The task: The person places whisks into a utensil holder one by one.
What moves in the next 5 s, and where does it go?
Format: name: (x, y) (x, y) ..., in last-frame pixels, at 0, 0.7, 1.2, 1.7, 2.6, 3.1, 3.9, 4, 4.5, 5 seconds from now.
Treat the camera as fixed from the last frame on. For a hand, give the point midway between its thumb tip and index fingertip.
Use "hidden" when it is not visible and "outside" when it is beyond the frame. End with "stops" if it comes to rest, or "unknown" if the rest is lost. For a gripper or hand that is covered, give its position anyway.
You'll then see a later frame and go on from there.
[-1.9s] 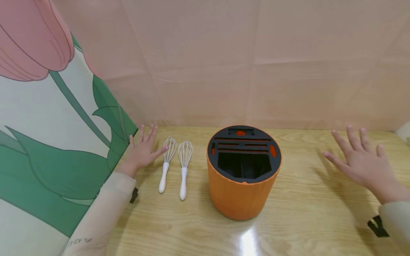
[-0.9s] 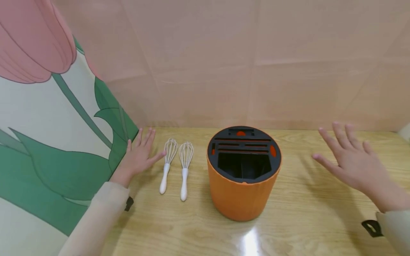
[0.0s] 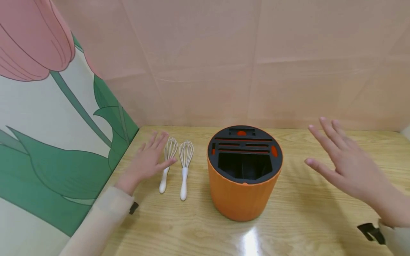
white whisk: (185, 169) (185, 169) (185, 169) (185, 169) (185, 168) (184, 168) (179, 166) (179, 166) (180, 165) (181, 162)

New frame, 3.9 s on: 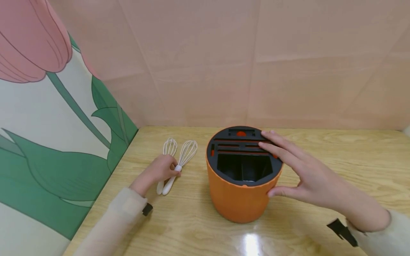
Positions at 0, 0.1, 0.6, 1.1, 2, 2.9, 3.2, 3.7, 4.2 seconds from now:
white whisk: (179, 167) (179, 167) (179, 166) (180, 163) (175, 151) (181, 144) (184, 142) (194, 143) (201, 139)
left hand: (187, 172) (187, 172) (188, 171) (188, 166) (184, 153) (191, 146) (194, 146) (202, 148) (209, 147)

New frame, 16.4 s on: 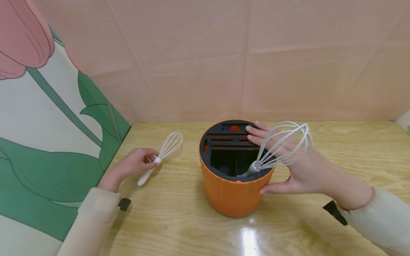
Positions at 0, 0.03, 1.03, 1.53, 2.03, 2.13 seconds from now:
white whisk: (158, 160) (158, 159) (164, 153) (168, 153) (171, 152) hidden
left hand: (166, 162) (167, 161) (172, 156) (176, 155) (179, 155) unknown

